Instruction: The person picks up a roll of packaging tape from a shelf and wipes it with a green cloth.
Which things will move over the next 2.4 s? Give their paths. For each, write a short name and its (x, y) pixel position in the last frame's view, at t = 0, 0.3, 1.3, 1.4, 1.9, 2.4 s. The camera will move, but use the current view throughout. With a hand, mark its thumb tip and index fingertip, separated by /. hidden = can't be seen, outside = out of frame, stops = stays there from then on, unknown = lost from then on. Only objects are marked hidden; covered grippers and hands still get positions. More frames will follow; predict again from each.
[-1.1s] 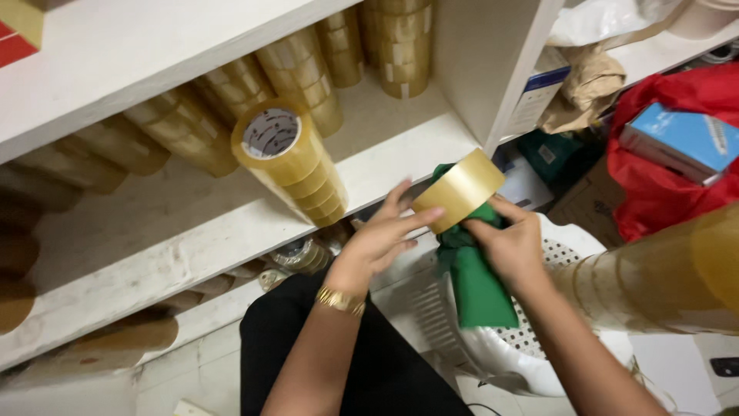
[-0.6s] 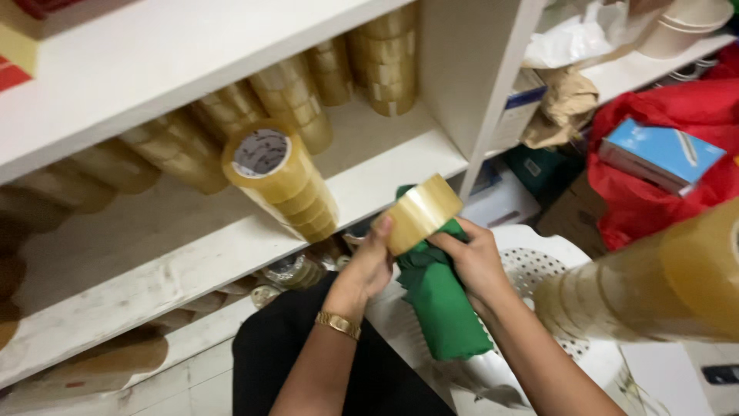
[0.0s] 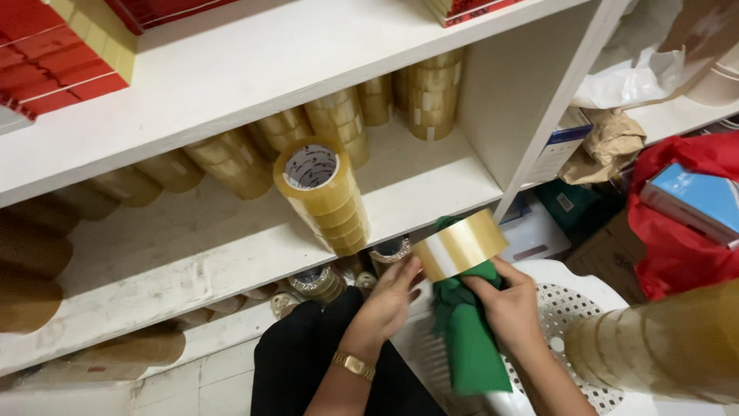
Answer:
roll of clear packaging tape: (460, 245) (468, 239) (293, 146) (300, 148) (309, 148) (313, 146)
green cloth: (468, 327) (486, 279) (513, 281) (514, 287) (512, 306) (530, 315)
left hand: (417, 266)/(423, 256) (440, 248)/(437, 239) (328, 182)/(264, 160) (333, 185)/(265, 159) (338, 184)/(277, 158) (424, 231)/(341, 188)
right hand: (466, 283)/(468, 271) (479, 291)/(463, 275) (520, 291)/(521, 256) (530, 286)/(530, 251) (509, 329)/(510, 290) (524, 349)/(536, 308)

